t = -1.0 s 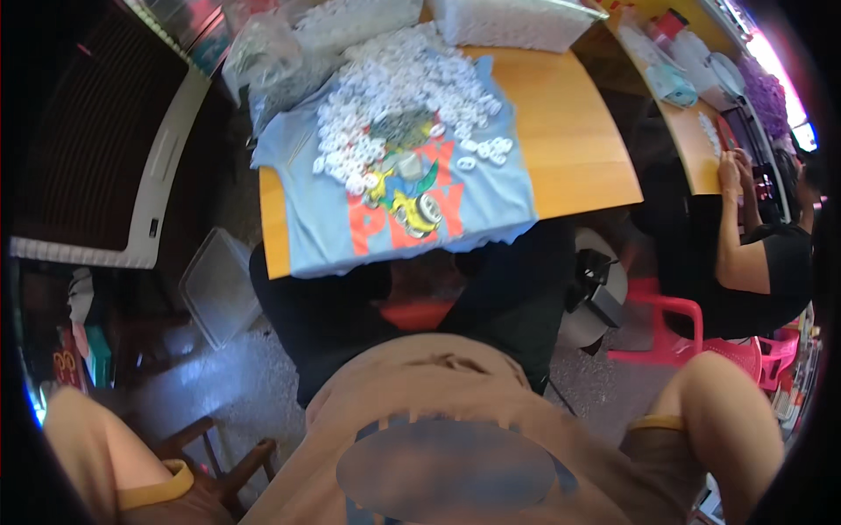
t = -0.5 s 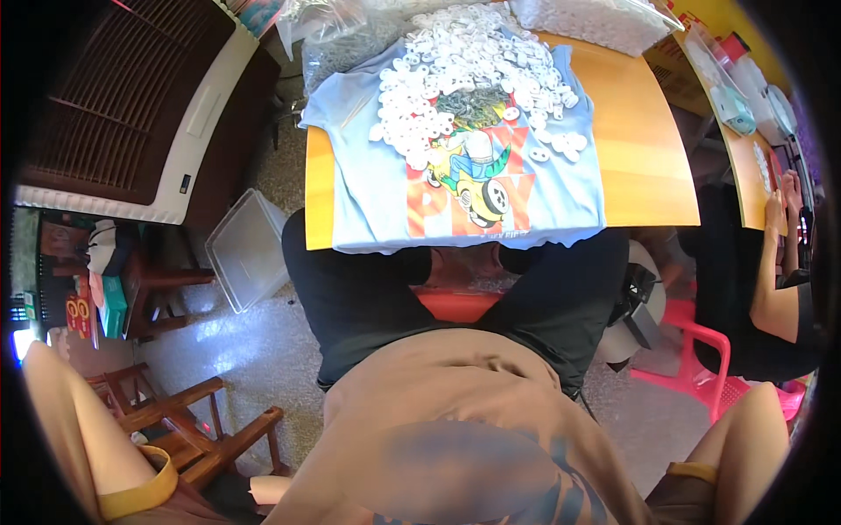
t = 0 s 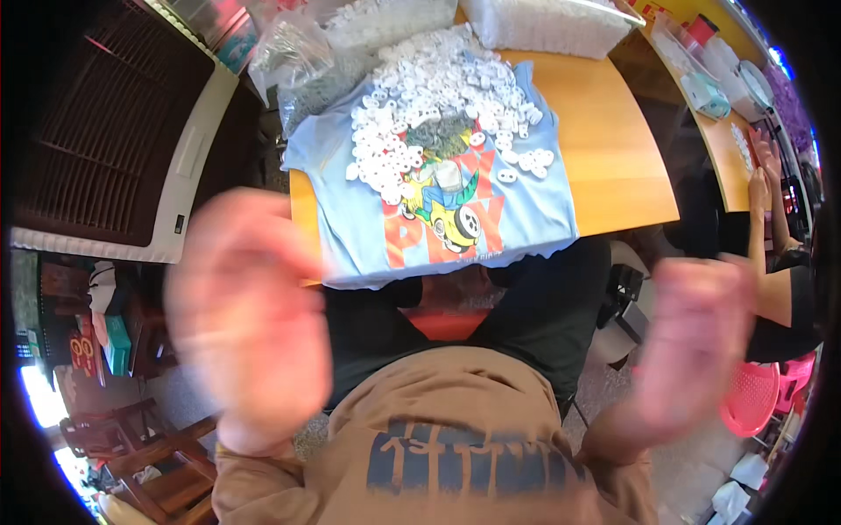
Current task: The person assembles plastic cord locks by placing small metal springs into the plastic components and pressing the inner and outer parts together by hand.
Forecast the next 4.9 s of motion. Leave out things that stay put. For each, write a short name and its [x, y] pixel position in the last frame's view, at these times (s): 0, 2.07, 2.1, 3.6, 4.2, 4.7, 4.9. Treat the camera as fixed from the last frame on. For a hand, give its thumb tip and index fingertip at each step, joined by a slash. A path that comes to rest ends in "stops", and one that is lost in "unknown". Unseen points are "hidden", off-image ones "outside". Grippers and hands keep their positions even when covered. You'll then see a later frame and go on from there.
white plastic cord lock plunger: hidden [480, 348] [481, 348] [453, 313] [366, 259] [303, 242] [333, 265]
small metal spring: hidden hidden hidden [465, 313] [371, 253] [310, 243] [341, 265]
left hand: [213, 298]/[243, 235] [463, 353]/[483, 331] [464, 355]/[483, 329] [443, 325]/[452, 290] [367, 264]/[369, 243] [302, 246]/[302, 227] [329, 270]/[325, 249]
right hand: [724, 339]/[735, 288] [489, 345]/[490, 327] [490, 345]/[492, 328] [468, 319]/[468, 295] [378, 250]/[380, 238] [487, 169]/[487, 149] [504, 179]/[504, 164]

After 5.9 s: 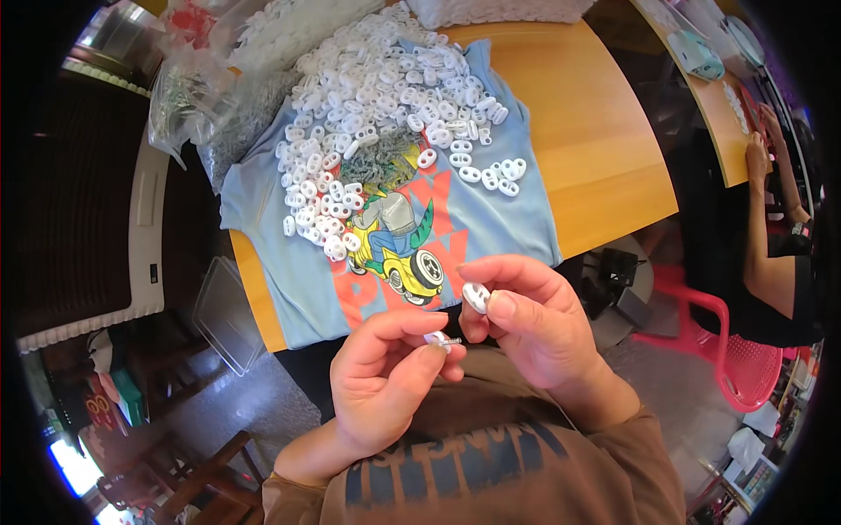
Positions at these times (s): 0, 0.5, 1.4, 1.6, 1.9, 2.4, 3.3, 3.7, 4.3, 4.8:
white plastic cord lock plunger: [436, 340] [406, 334] [379, 378] [375, 371] [376, 352] [390, 338] [408, 338] [415, 339] [418, 344] [424, 356]
small metal spring: [453, 341] [419, 335] [392, 379] [388, 372] [391, 354] [407, 341] [424, 337] hidden hidden hidden
white oval cord lock shell: [476, 297] [504, 254] [451, 198] stops
white oval cord lock shell: [427, 157] [427, 157] [427, 157] [416, 160] [425, 156] [435, 299] [436, 329] [428, 337] [427, 337] [429, 346]
left hand: [433, 355]/[437, 315] [400, 344]/[402, 315] [374, 384]/[376, 358] [370, 376]/[372, 351] [370, 360]/[375, 333] [383, 349]/[387, 315] [409, 349]/[409, 317] [414, 347]/[414, 321] [414, 356]/[415, 313] [419, 368]/[413, 312]
right hand: [500, 299]/[463, 267] [508, 267]/[499, 225] [442, 163]/[440, 156] [436, 165]/[438, 158] [435, 161]/[437, 145] [451, 288]/[426, 262] [456, 324]/[431, 300] [447, 336]/[432, 310] [447, 337]/[428, 315] [446, 356]/[424, 325]

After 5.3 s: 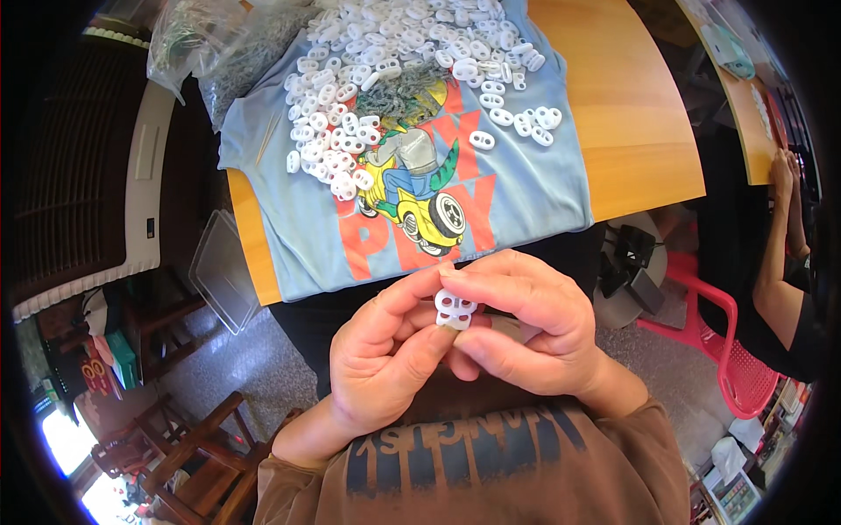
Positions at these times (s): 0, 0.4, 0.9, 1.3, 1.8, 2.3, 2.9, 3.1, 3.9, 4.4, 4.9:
white plastic cord lock plunger: [452, 319] [454, 319] [455, 323] [449, 325] [445, 319] [422, 210] hidden hidden hidden hidden hidden
white oval cord lock shell: [482, 139] [482, 139] [482, 139] [482, 139] [482, 139] [482, 139] [471, 139] [476, 136] [492, 144] [529, 176] [535, 197]
white oval cord lock shell: [455, 303] [456, 302] [454, 306] [449, 313] [444, 306] [426, 199] hidden hidden hidden hidden hidden
left hand: [441, 329]/[443, 257] [436, 336]/[442, 256] [438, 335]/[445, 263] [436, 335]/[445, 275] [427, 324]/[437, 275] [416, 201]/[418, 167] unknown
right hand: [468, 326]/[448, 278] [466, 329]/[447, 271] [461, 328]/[447, 280] [461, 332]/[441, 290] [458, 331]/[438, 276] [503, 164]/[503, 129] [492, 171]/[490, 147] [494, 153]/[493, 135] [505, 150]/[498, 128] [544, 178]/[517, 133] [565, 194]/[509, 156]

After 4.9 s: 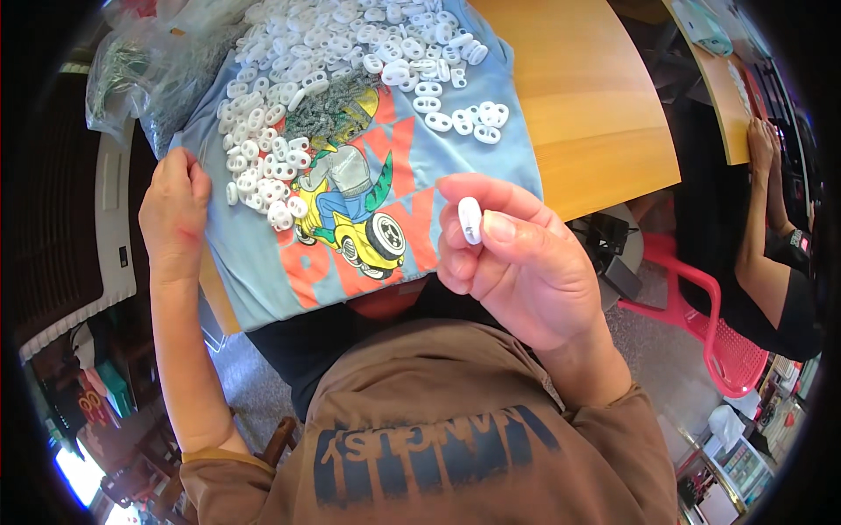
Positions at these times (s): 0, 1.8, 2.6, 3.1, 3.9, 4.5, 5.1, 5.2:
white oval cord lock shell: [469, 220] [467, 286] [462, 281] [442, 283] [434, 305] [427, 309] [426, 332] [423, 331]
wooden toothpick: hidden [443, 296] [438, 291] [425, 287] [423, 310] [420, 310] stops
left hand: [194, 165]/[189, 161] [386, 309]/[403, 291] [391, 301]/[412, 286] [388, 300]/[403, 282] [383, 314]/[406, 299] [394, 321]/[401, 310] [394, 314]/[387, 317] [394, 313]/[388, 314]
right hand: [503, 216]/[439, 175] [502, 266]/[453, 238] [491, 267]/[447, 241] [468, 279]/[437, 245] [451, 316]/[418, 267] [449, 297]/[411, 291] [436, 309]/[428, 319] [436, 308]/[425, 317]

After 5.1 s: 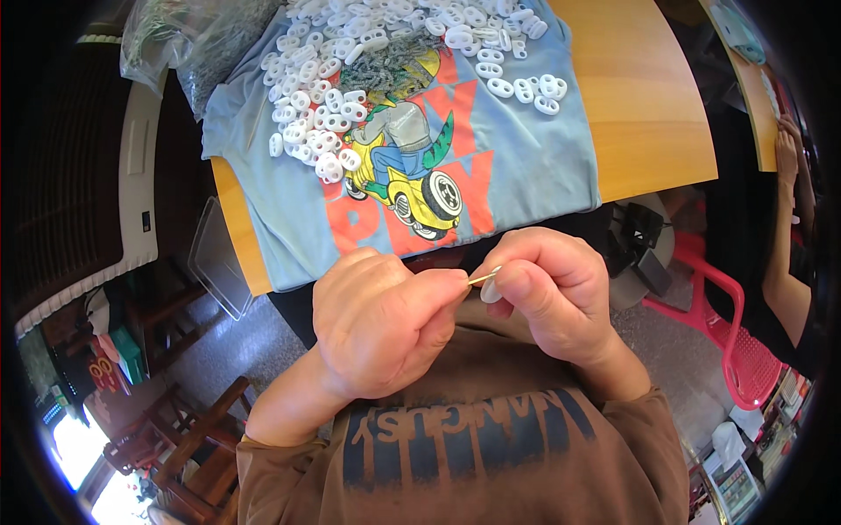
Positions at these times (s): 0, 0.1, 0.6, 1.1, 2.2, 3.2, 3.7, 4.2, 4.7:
white oval cord lock shell: [491, 289] [489, 288] [481, 279] [485, 301] [483, 298] [513, 168] [521, 119] stops
wooden toothpick: [478, 278] [477, 278] hidden hidden [439, 297] [435, 272] [452, 237] [252, 134] [261, 114]
left hand: [450, 274]/[449, 272] [450, 273]/[449, 269] [444, 275]/[474, 240] [440, 289]/[470, 262] [457, 282]/[464, 270] [445, 268]/[448, 251] [456, 238]/[471, 233] [243, 158]/[244, 149] [253, 121]/[238, 102]
right hand: [499, 268]/[486, 280] [499, 266]/[483, 279] [488, 263]/[478, 265] [488, 280]/[484, 285] [488, 262]/[474, 297] [520, 135]/[533, 129] [483, 254]/[479, 226] [531, 139]/[532, 133] [530, 146]/[532, 136]

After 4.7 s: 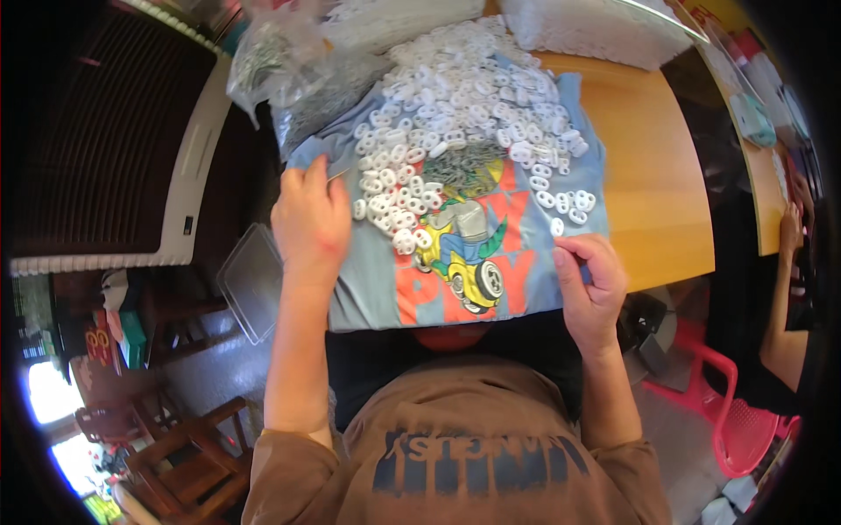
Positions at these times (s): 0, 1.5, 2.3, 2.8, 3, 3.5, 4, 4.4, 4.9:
wooden toothpick: [339, 173] hidden hidden hidden hidden [337, 190] stops
white plastic cord lock plunger: hidden hidden [565, 256] [550, 278] [526, 280] [312, 307] [284, 307] hidden hidden
left hand: [335, 179]/[322, 157] [553, 168]/[562, 157] [556, 247]/[563, 225] [541, 270]/[549, 246] [517, 276]/[524, 252] [304, 302]/[306, 292] [278, 306]/[280, 294] [325, 335]/[327, 334] [327, 355]/[328, 354]
right hand: [558, 247]/[561, 240] [540, 268]/[554, 257] [553, 264]/[564, 256] [563, 257]/[569, 251] [560, 257]/[566, 249] [566, 255]/[568, 249] [571, 249]/[570, 242] [589, 236]/[585, 227] [592, 224]/[589, 215]

